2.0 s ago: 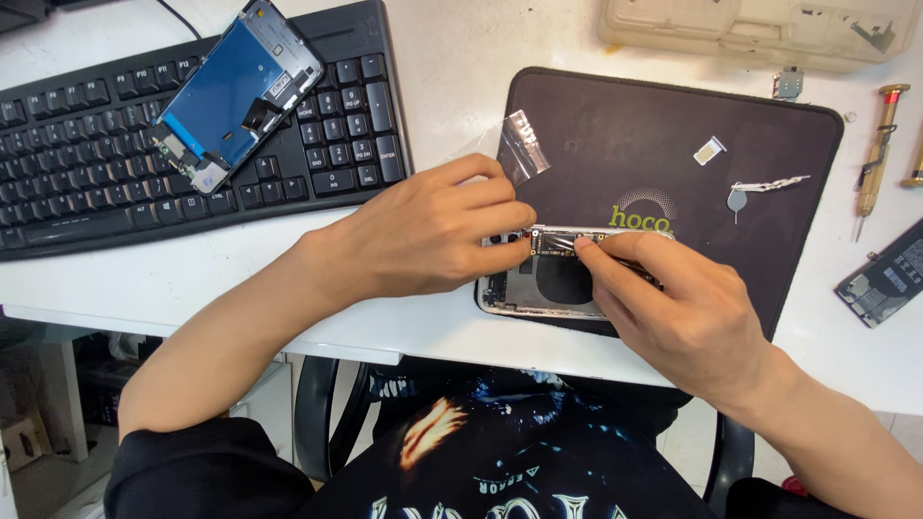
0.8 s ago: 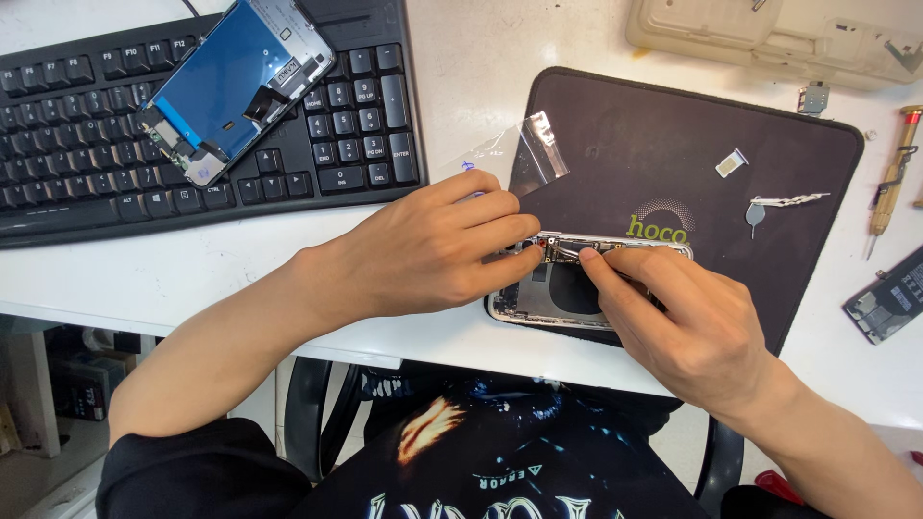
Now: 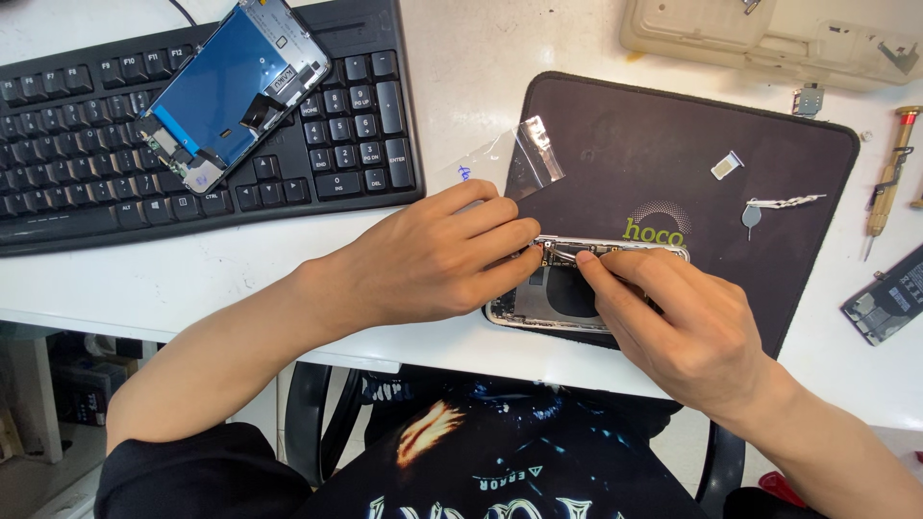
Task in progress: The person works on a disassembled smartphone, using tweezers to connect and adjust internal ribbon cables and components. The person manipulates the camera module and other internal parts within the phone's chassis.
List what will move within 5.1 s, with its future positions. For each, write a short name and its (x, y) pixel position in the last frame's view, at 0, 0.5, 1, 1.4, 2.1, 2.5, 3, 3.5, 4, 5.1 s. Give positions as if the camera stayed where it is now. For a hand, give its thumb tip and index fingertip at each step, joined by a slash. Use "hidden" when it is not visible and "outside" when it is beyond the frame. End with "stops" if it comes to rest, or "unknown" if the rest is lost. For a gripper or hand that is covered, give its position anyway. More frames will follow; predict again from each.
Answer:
curved metal tweezers: (580, 258) (581, 259) (579, 258) (576, 258) (577, 259) (573, 260) (573, 259) (585, 262) (671, 241) (743, 297)
left hand: (513, 262)/(530, 248) (513, 264)/(531, 247) (512, 263)/(531, 244) (512, 262)/(530, 245) (515, 260)/(530, 248) (513, 260)/(528, 246) (509, 259)/(528, 244) (509, 260)/(533, 246) (507, 264)/(526, 251) (585, 369)/(594, 260)
right hand: (602, 291)/(585, 258) (606, 291)/(587, 257) (602, 283)/(586, 256) (600, 286)/(585, 252) (599, 283)/(580, 255) (593, 285)/(579, 255) (595, 285)/(581, 254) (606, 294)/(592, 260) (686, 256)/(684, 233) (732, 294)/(750, 279)

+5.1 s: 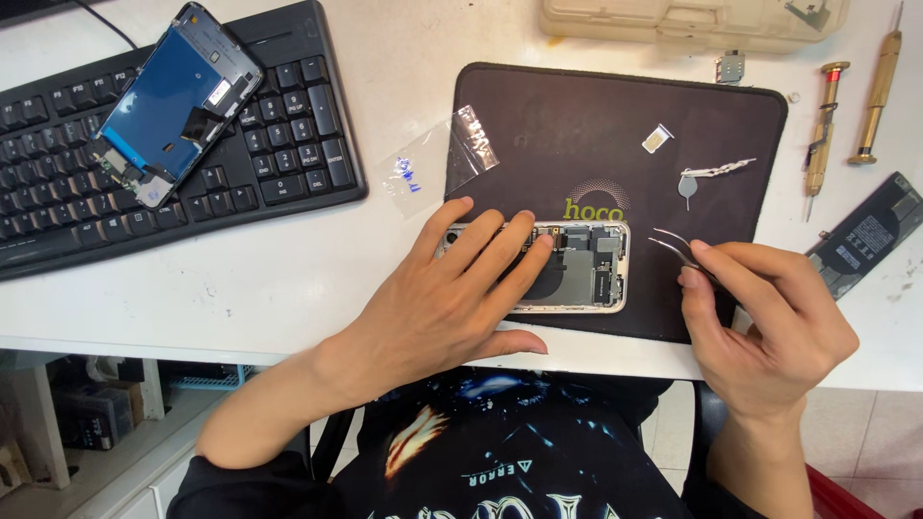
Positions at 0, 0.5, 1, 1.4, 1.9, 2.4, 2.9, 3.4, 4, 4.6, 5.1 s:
curved metal tweezers: (701, 265) (698, 266) (699, 263) (699, 266) (701, 266) (747, 242) (806, 236) stops
small metal SIM reader module: (730, 68) (730, 68) (730, 68) (730, 68) (730, 68) (730, 68) (730, 68) (765, 62) (651, 195) (590, 242) (583, 236)
left hand: (544, 353)/(540, 243) (541, 344)/(535, 245) (549, 338)/(524, 261) (546, 329)/(545, 246) (556, 331)/(559, 247) (553, 334)/(547, 259) (555, 342)/(551, 267) (553, 349)/(551, 274) (557, 343)/(559, 258) (560, 343)/(556, 256) (559, 343)/(564, 259)
right hand: (692, 264)/(704, 246) (691, 264)/(703, 245) (687, 261)/(701, 243) (691, 258)/(707, 238) (695, 263)/(711, 243) (743, 236)/(759, 216) (802, 180)/(819, 153) (744, 69)/(776, 65) (656, 207)/(672, 186) (587, 257)/(602, 229) (585, 254)/(597, 224)

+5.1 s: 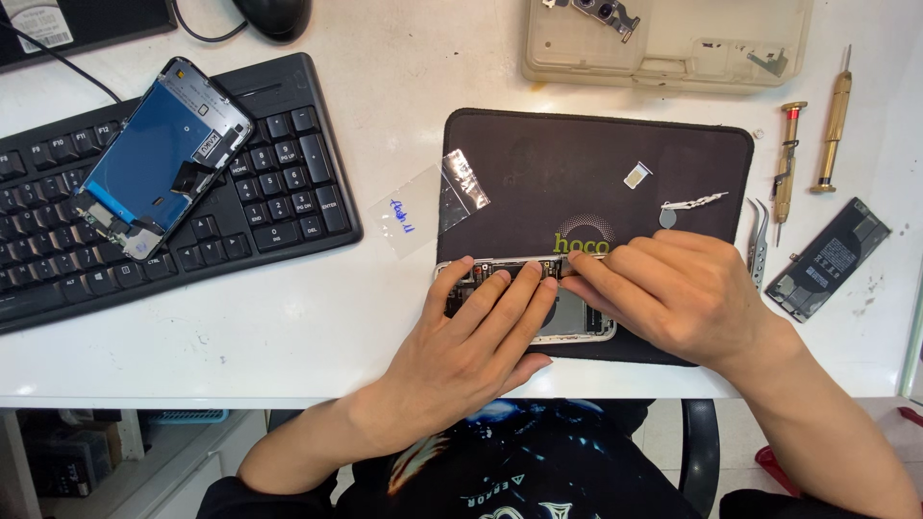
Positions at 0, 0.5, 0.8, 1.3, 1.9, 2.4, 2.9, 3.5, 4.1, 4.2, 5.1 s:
left hand: (549, 367)/(550, 288) (548, 367)/(554, 290) (547, 368)/(549, 290) (549, 367)/(550, 290) (550, 367)/(551, 289) (549, 363)/(550, 288) (548, 369)/(542, 287) (550, 371)/(543, 283) (552, 370)/(544, 286) (552, 369)/(546, 284) (525, 356)/(538, 278)
right hand: (570, 283)/(580, 255) (571, 290)/(576, 257) (570, 293)/(572, 264) (575, 291)/(585, 262) (599, 292)/(593, 266) (582, 299)/(572, 277) (580, 294)/(576, 273) (573, 290)/(572, 269) (574, 291)/(571, 270) (571, 292)/(571, 271) (584, 291)/(563, 269)

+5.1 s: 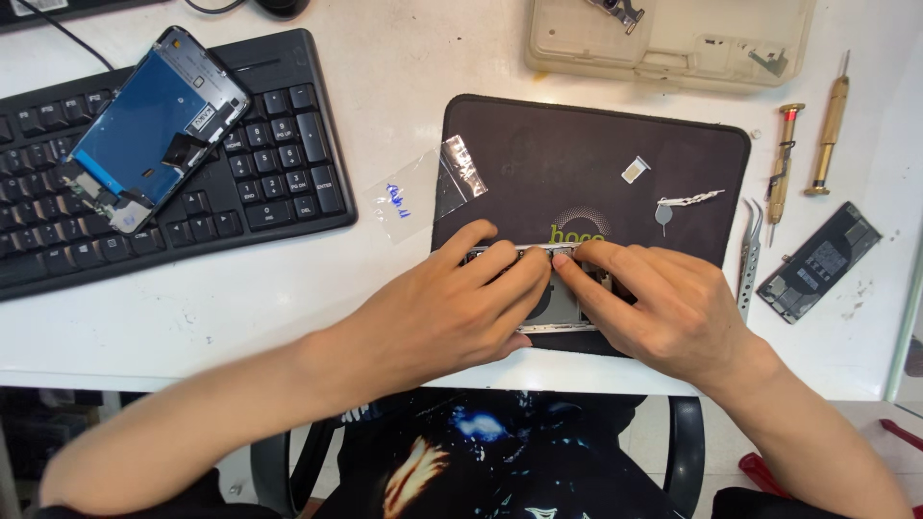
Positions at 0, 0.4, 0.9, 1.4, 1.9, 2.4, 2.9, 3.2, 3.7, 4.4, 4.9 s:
left hand: (518, 346)/(533, 268) (516, 297)/(524, 268) (523, 294)/(526, 266) (497, 299)/(525, 264) (502, 296)/(517, 269) (498, 294)/(515, 270) (514, 273)/(516, 256) (517, 266)/(522, 254) (481, 292)/(500, 273) (492, 284)/(509, 256) (493, 286)/(509, 259)
right hand: (579, 282)/(559, 259) (580, 284)/(569, 262) (575, 286)/(573, 265) (570, 285)/(570, 264) (566, 284)/(551, 263) (569, 282)/(552, 259) (573, 286)/(567, 263) (574, 283)/(571, 265) (574, 279)/(555, 260) (565, 285)/(545, 264) (557, 292)/(544, 261)

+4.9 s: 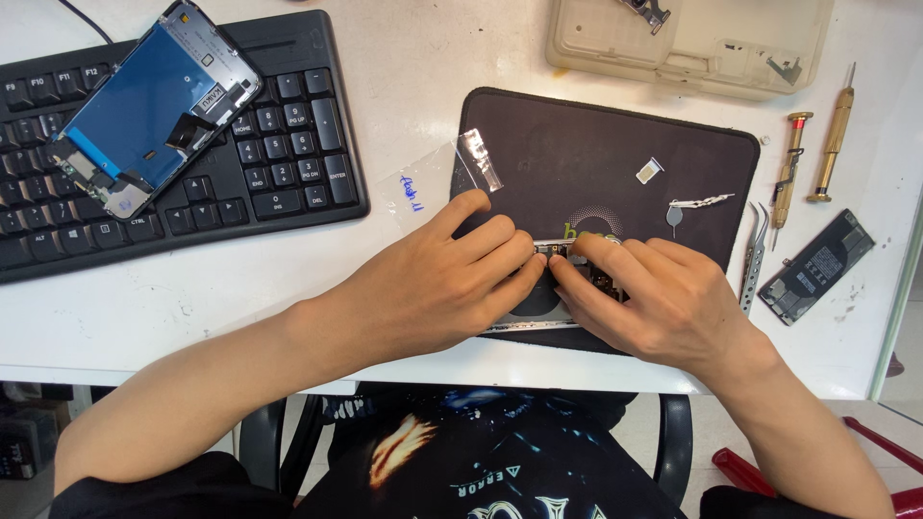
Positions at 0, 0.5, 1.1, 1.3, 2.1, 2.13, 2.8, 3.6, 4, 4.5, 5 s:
open white smartphone chassis: (538, 285) (539, 289) (535, 286) (535, 286) (535, 287) (535, 287) (534, 286) (527, 289) (522, 289) (517, 288) (510, 289)
left hand: (512, 283)/(529, 257) (515, 291)/(529, 268) (514, 286)/(549, 256) (511, 285)/(550, 255) (506, 281)/(550, 262) (505, 285)/(549, 264) (503, 279)/(528, 253) (460, 327)/(472, 278) (468, 350)/(440, 250) (461, 347)/(436, 245) (459, 347)/(434, 247)
right hand: (570, 291)/(561, 259) (588, 270)/(582, 256) (582, 278)/(573, 258) (581, 279)/(572, 258) (585, 279)/(573, 257) (586, 279)/(574, 257) (577, 269)/(586, 257) (579, 271)/(585, 255) (564, 280)/(550, 263) (514, 294)/(491, 264) (504, 284)/(480, 257)

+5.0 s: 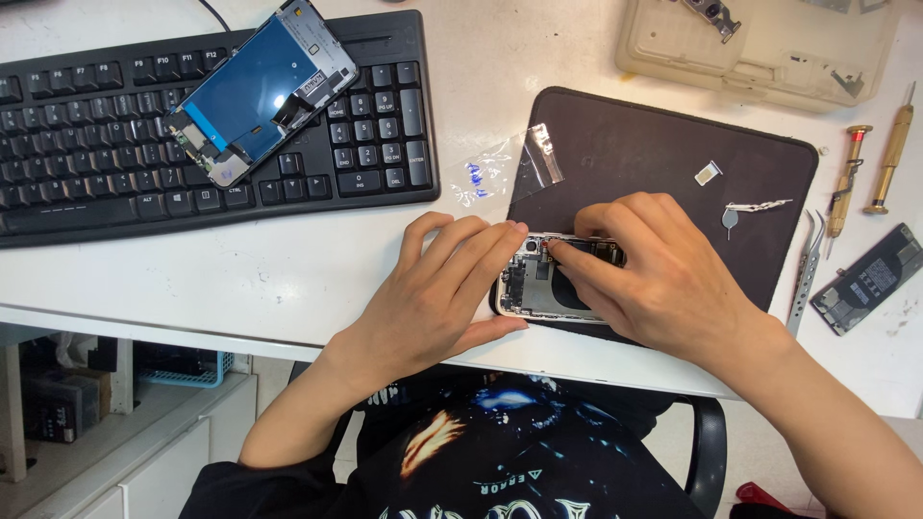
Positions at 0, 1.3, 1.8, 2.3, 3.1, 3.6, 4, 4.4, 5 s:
open white smartphone chassis: (581, 280) (613, 292) (613, 292) (613, 292) (592, 280) stops
front camera module with flex cable: hidden outside outside (666, 27) (529, 284) (528, 284) stops
left hand: (525, 332)/(518, 232) (627, 56)/(661, 7) unknown
right hand: (573, 276)/(555, 247) (790, 167)/(797, 155) (788, 165)/(795, 159) (815, 167)/(816, 160) (570, 287)/(569, 260) (562, 285)/(564, 260) (563, 279)/(559, 256) (563, 278)/(557, 254) (553, 278)/(560, 258)

